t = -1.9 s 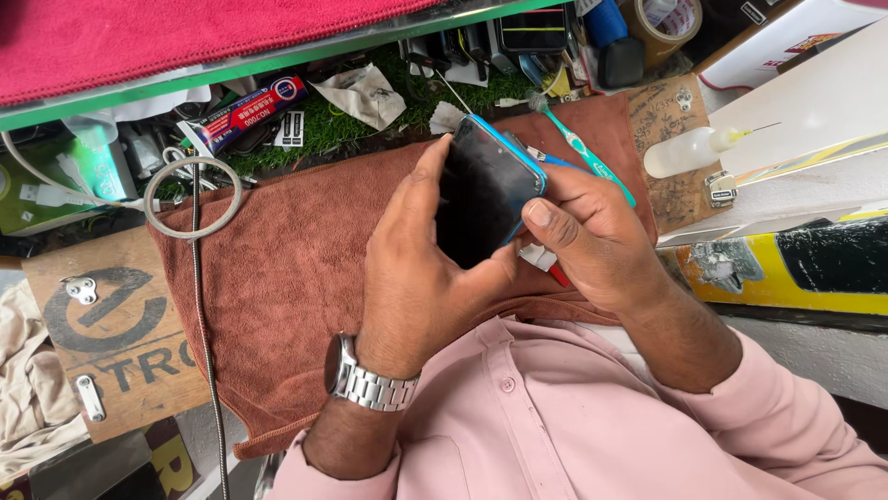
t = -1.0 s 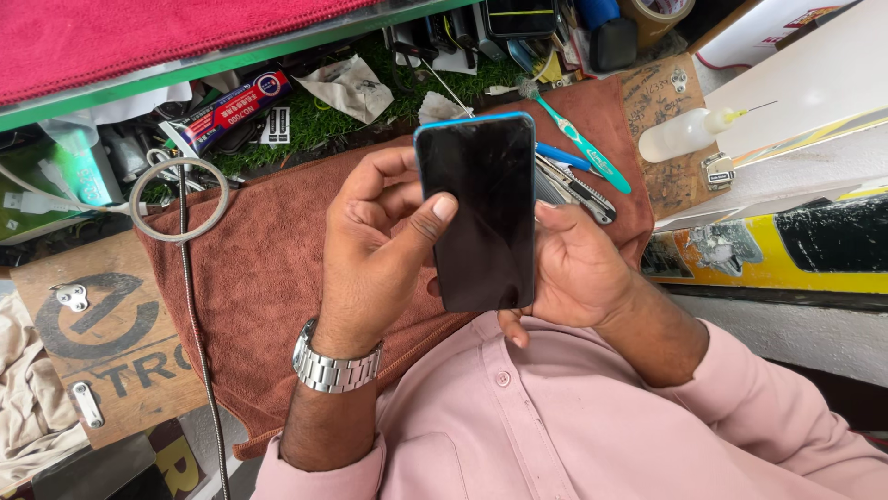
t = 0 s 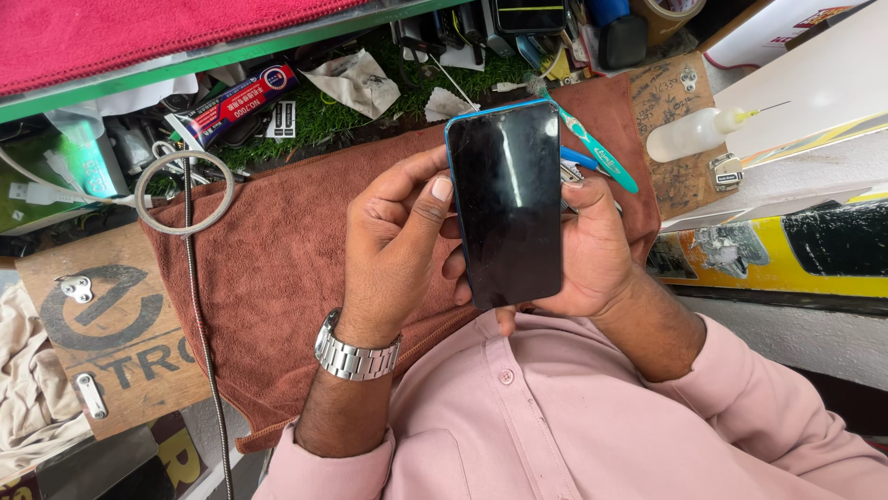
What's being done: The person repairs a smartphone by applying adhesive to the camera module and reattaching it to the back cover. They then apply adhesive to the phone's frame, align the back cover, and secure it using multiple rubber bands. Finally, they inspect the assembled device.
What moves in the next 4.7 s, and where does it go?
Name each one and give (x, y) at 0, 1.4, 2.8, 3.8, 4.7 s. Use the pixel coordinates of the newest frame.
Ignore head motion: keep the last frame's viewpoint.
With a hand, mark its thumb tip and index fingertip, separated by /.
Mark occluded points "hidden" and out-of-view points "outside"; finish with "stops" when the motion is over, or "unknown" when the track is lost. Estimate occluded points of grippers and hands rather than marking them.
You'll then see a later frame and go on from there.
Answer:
blue Oppo smartphone: (506, 204) (487, 230) (493, 220) (481, 217) (461, 204)
left hand: (446, 184)/(460, 149) (409, 166)/(451, 158) (433, 187)/(460, 155) (419, 174)/(447, 146) (397, 170)/(418, 145)
right hand: (570, 168)/(461, 187) (547, 196)/(452, 239) (552, 184)/(452, 230) (538, 182)/(438, 214) (537, 183)/(442, 212)

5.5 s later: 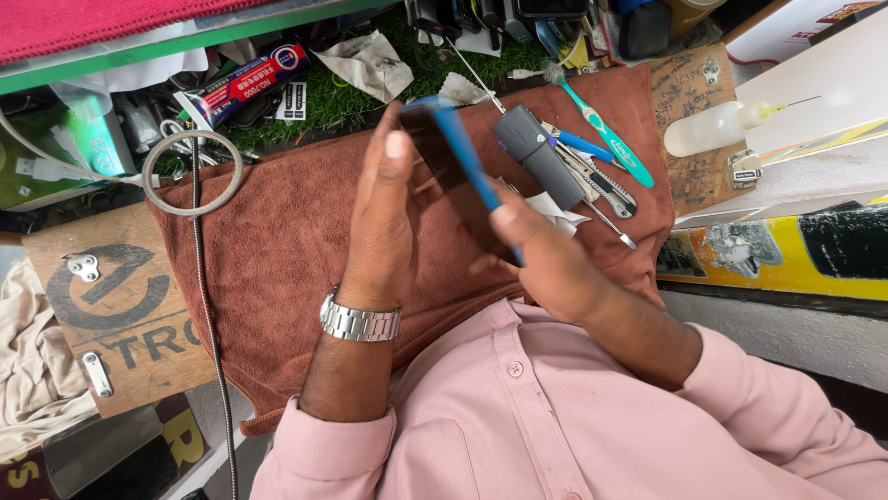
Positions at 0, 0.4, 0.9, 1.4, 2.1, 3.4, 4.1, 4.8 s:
blue Oppo smartphone: (459, 174) (403, 198) (408, 199) (409, 201) (403, 195) (377, 188) (352, 178) (368, 188)
small clear needle cap: hidden hidden hidden hidden hidden (577, 156) (885, 98) (832, 94)
left hand: (385, 142)/(411, 107) (300, 146)/(423, 100) (315, 151)/(429, 105) (314, 156)/(421, 102) (280, 153)/(416, 105) (278, 147)/(376, 133) (257, 133)/(354, 121) (272, 147)/(368, 132)
right hand: (498, 221)/(462, 181) (455, 298)/(436, 236) (463, 296)/(440, 237) (462, 300)/(449, 240) (489, 281)/(477, 241) (572, 175)/(585, 160) (863, 105)/(866, 97) (787, 106)/(810, 92)

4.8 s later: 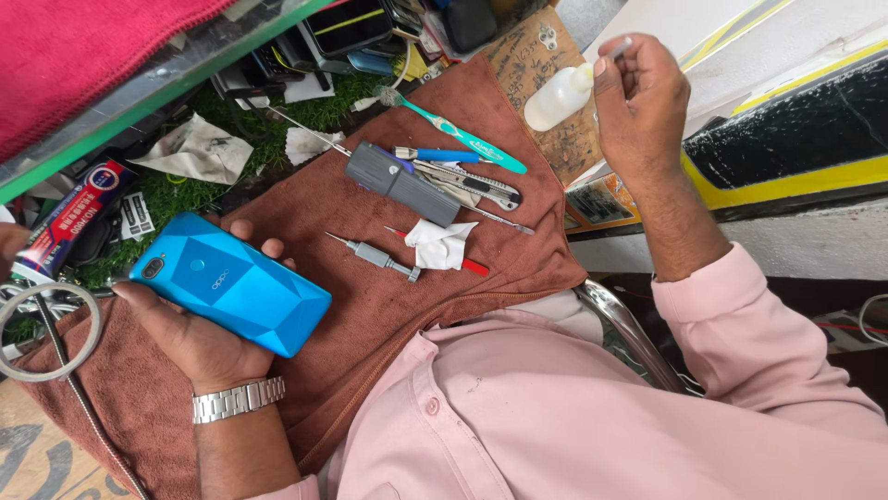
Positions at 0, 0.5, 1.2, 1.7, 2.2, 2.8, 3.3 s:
blue Oppo smartphone: (230, 285) (224, 284) (207, 287) (221, 284) (220, 286) (214, 292) (216, 293)
grey rotary glue remover tool with metal rod: (402, 183) (402, 183) (402, 183) (411, 183) (415, 220) (385, 183) (400, 186)
left hand: (100, 290)/(210, 231) (94, 292)/(206, 223) (64, 298)/(189, 222) (86, 295)/(200, 221) (88, 298)/(199, 224) (79, 305)/(196, 230) (83, 304)/(196, 230)

